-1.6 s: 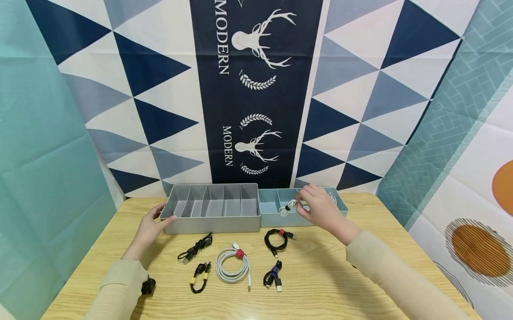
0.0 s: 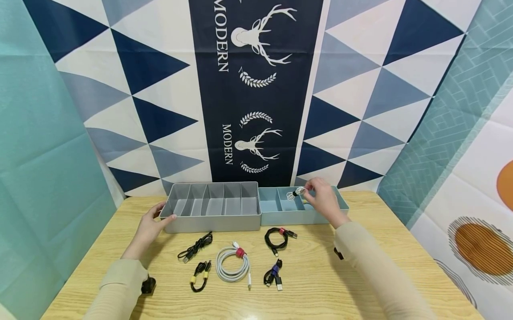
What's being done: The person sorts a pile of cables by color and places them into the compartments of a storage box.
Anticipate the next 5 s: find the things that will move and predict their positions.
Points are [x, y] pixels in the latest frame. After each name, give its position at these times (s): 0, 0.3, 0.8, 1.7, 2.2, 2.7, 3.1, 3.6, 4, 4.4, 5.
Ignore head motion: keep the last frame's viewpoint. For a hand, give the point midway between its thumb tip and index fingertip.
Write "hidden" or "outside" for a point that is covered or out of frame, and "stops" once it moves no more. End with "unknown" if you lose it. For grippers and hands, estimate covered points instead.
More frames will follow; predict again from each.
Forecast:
small white cable with black tie: [295, 194] [295, 196] [295, 199] [292, 200] [290, 200] [285, 208] stops
right hand: [315, 190] [314, 192] [313, 195] [307, 196] [308, 196] [309, 192] [309, 190] [307, 188] [304, 187] [298, 191] [288, 200]

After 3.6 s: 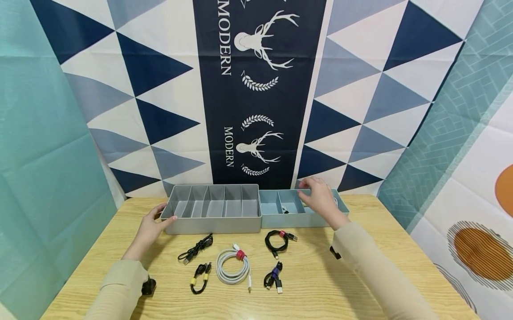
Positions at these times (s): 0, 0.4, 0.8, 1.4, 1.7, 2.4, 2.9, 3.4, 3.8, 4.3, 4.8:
right hand: [308, 190] [305, 190] [299, 193] [289, 202] [284, 208] [271, 227] [264, 239] [259, 251] [256, 265] stops

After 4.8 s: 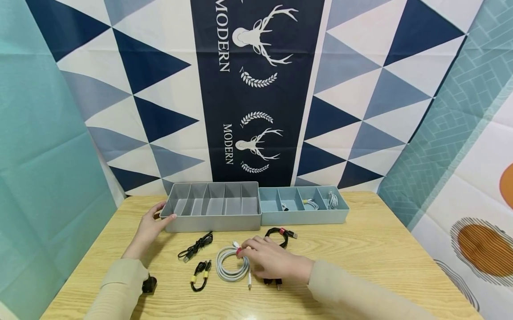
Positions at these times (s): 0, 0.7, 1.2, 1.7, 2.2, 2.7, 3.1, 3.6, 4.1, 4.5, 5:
coiled white cable with red tie: [233, 264] [233, 264] [236, 264] [238, 264] [239, 259] [243, 250] [247, 245] [251, 240] [255, 228] [256, 220] [263, 205]
right hand: [253, 265] [252, 266] [256, 265] [255, 262] [256, 253] [258, 243] [261, 239] [265, 232] [269, 223] [272, 216] [280, 202]

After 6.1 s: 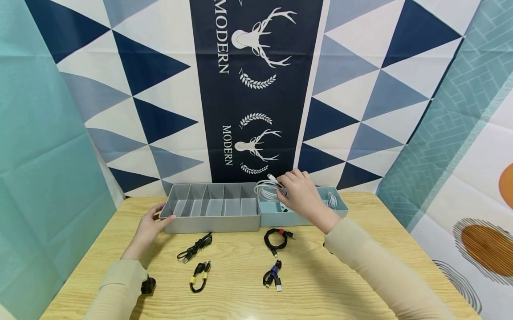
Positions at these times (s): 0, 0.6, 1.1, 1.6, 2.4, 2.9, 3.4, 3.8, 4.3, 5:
coiled white cable with red tie: [269, 189] [271, 188] [273, 189] [271, 188] [269, 195] [267, 199] [266, 198] [265, 200] stops
right hand: [286, 185] [287, 185] [287, 187] [284, 186] [281, 189] [278, 195] [276, 200] [275, 202] [276, 204] [301, 196]

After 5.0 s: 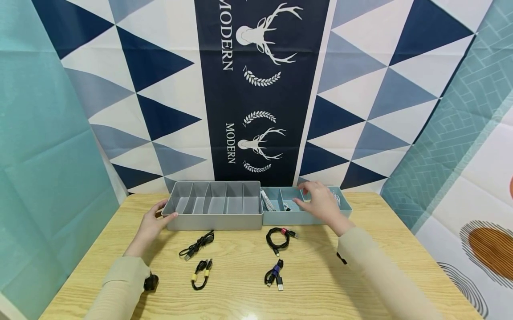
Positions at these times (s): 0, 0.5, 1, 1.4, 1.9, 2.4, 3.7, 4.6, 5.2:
left hand: [179, 205] [179, 206] [180, 206] [180, 205] [180, 205] [179, 205] [176, 216] [196, 243] [199, 253]
right hand: [304, 196] [329, 192] [346, 196] [350, 200] stops

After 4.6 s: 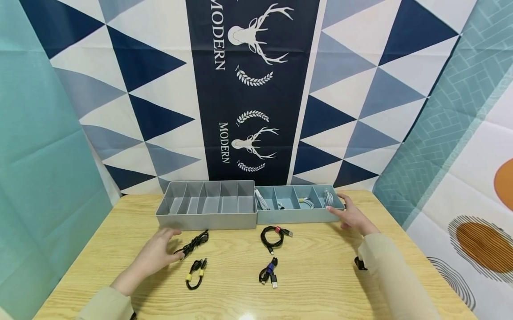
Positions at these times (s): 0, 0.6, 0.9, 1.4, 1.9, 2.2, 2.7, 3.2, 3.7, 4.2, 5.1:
plain black bundled cable: [192, 244] [192, 244] [192, 244] [194, 242] [196, 240] [197, 238] [198, 237] [197, 233] [200, 224] [205, 215] [214, 201]
left hand: [190, 243] [194, 252] [194, 253] [193, 251] [192, 246] [195, 244] [199, 240] [201, 234] [205, 225] [209, 216] [218, 201]

